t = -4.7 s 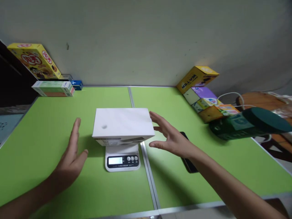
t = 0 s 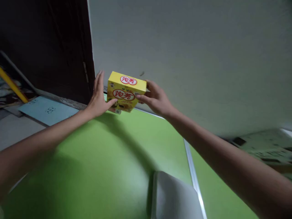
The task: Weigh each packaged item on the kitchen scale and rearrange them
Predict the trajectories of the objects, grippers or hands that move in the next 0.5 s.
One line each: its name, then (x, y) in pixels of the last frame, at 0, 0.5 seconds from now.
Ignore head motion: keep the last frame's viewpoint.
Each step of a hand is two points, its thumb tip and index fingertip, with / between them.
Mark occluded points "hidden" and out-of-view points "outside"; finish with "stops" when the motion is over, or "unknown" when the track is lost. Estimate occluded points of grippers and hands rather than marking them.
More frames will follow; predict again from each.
yellow cream puff snack box: (125, 92) (218, 217)
left hand: (116, 100)/(108, 73) outside/(176, 181)
right hand: (134, 96)/(135, 85) outside/(238, 206)

